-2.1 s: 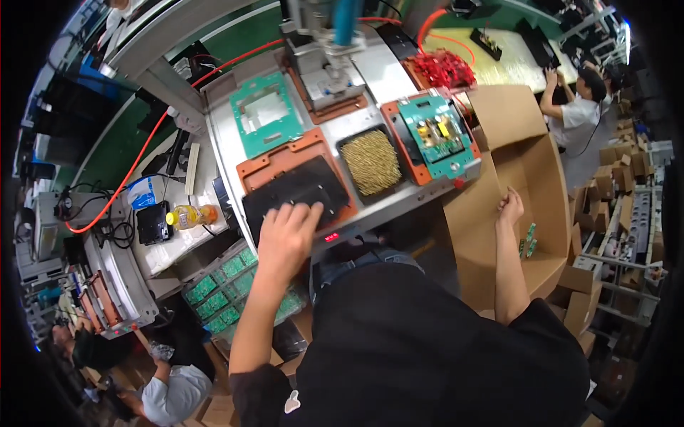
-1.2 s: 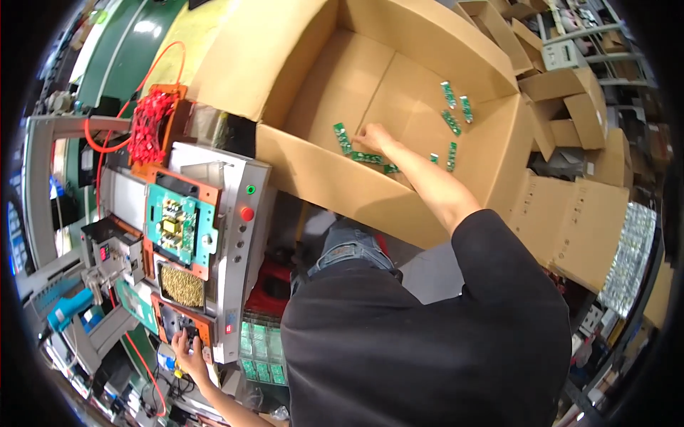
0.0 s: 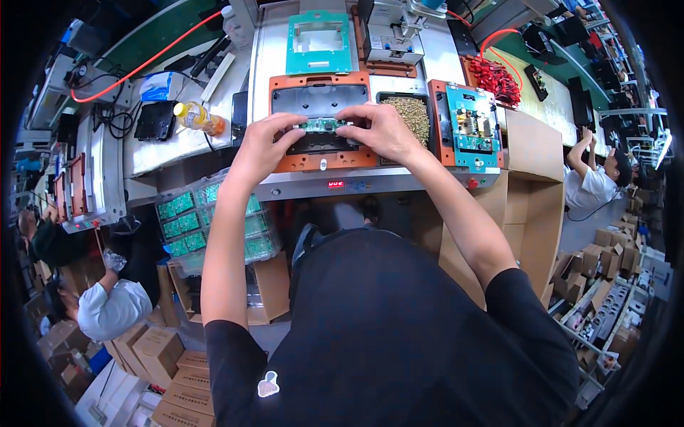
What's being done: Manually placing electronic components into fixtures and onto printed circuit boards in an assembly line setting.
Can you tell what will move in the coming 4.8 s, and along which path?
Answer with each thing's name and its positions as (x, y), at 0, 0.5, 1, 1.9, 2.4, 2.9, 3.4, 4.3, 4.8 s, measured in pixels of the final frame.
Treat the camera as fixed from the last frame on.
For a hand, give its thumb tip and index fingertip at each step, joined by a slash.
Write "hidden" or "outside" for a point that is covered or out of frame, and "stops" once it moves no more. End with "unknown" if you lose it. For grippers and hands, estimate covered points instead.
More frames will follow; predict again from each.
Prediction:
teal fixture cover plate: (318, 43) (318, 43) (318, 43) (318, 43) (323, 105) (323, 115) (332, 107) (316, 103) (316, 103)
power circuit board with yellow transformer: hidden hidden hidden hidden hidden hidden hidden (223, 240) (222, 208)
left hand: (299, 133)/(302, 120) (301, 141)/(303, 128) (301, 148)/(304, 138) (348, 174)/(334, 148) (344, 167)/(332, 145) (336, 160)/(332, 143) (354, 142)/(352, 136) (240, 244)/(224, 239) (209, 230)/(213, 217)
right hand: (342, 133)/(339, 119) (342, 141)/(341, 124) (338, 143)/(340, 129) (332, 28)/(343, 2) (357, 138)/(339, 125) (333, 121)/(327, 122) (353, 106)/(349, 102) (419, 174)/(418, 167) (347, 192)/(337, 185)

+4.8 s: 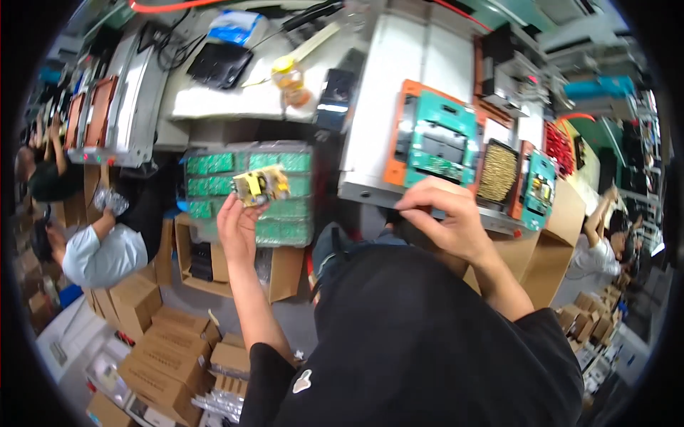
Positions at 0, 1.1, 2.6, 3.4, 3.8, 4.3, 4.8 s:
power circuit board with yellow transformer: (262, 186) (453, 148) (489, 112) stops
teal fixture cover plate: (539, 190) (539, 190) (539, 190) (546, 192) (510, 105) (552, 139) (552, 139)
black housing with mounted circuit boards: (541, 190) (541, 190) (541, 190) (541, 190) (541, 190) (516, 180) (408, 225)
left hand: (235, 201)/(242, 188) (367, 162)/(368, 144) (237, 160)/(227, 141) (268, 179)/(267, 160) (295, 214)/(297, 203) (360, 215)/(354, 184) (346, 230)/(359, 201)
right hand: (409, 213)/(404, 205) (394, 168)/(401, 147) (462, 192)/(467, 207) (496, 167)/(501, 158) (472, 116)/(469, 109) (500, 138)/(503, 132) (523, 116)/(522, 111)

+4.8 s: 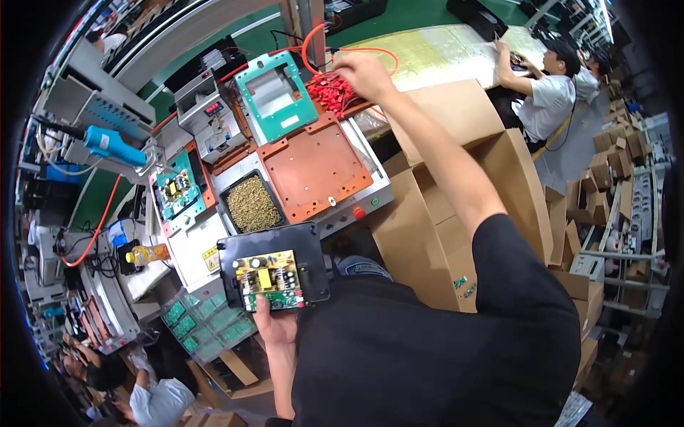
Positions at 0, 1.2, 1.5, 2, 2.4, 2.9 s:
black housing with mounted circuit boards: (273, 269) (253, 244) (245, 255) (262, 250) (320, 228) (446, 89)
red wire with connectors: hidden (305, 178) (279, 214) (283, 212) (394, 226) hidden
left hand: (256, 298)/(260, 269) (276, 266)/(246, 246) (282, 271)/(250, 257) (303, 264)/(278, 250) (325, 255)/(312, 228) (267, 272)/(270, 255)
right hand: (336, 70)/(333, 66) (319, 154)/(312, 147) (291, 214)/(285, 207) (290, 212)/(286, 205) (361, 216)/(345, 214) (474, 112)/(471, 107)

